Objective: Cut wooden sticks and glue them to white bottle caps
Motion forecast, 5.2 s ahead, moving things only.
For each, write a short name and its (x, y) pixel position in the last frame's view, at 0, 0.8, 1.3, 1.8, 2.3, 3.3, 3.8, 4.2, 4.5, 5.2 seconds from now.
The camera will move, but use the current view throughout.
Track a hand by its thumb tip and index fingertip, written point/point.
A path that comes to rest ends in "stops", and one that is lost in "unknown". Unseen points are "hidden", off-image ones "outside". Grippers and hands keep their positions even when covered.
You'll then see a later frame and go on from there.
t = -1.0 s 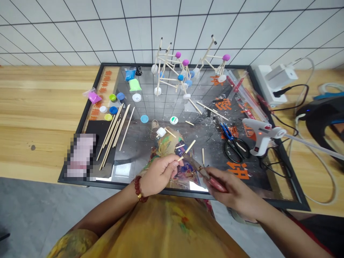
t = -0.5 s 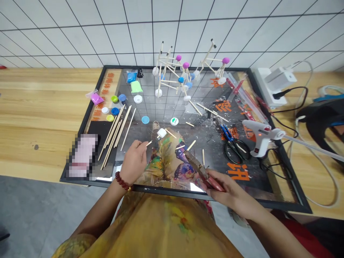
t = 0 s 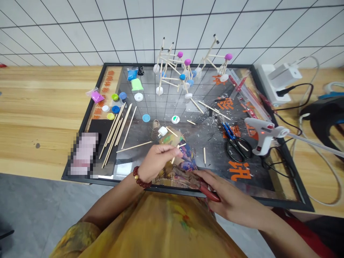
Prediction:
red-handled pliers: (200, 186) (216, 150) stops
short wooden stick piece: (175, 154) (183, 153) (185, 155) (186, 157) (185, 157) (187, 161) (187, 166) (189, 160) (192, 133) (188, 135)
short wooden stick piece: (205, 156) (205, 156) (188, 154) (188, 156) (187, 155) (189, 159) (189, 164) (191, 159) (194, 134) (189, 136)
left hand: (183, 149)/(182, 155) (189, 148)/(188, 149) (190, 151)/(189, 149) (191, 151)/(189, 152) (192, 151)/(190, 153) (195, 156)/(192, 157) (199, 163)/(192, 164) (198, 167)/(191, 165) (174, 139)/(173, 140) (147, 127)/(148, 125)
right hand: (208, 198)/(191, 173) (209, 157)/(216, 149) (191, 157)/(191, 162) (188, 156)/(189, 163) (185, 166)/(192, 161) (186, 170)/(192, 162) (193, 167)/(189, 158) (188, 158)/(193, 162) (194, 127)/(199, 131) (193, 129)/(194, 128)

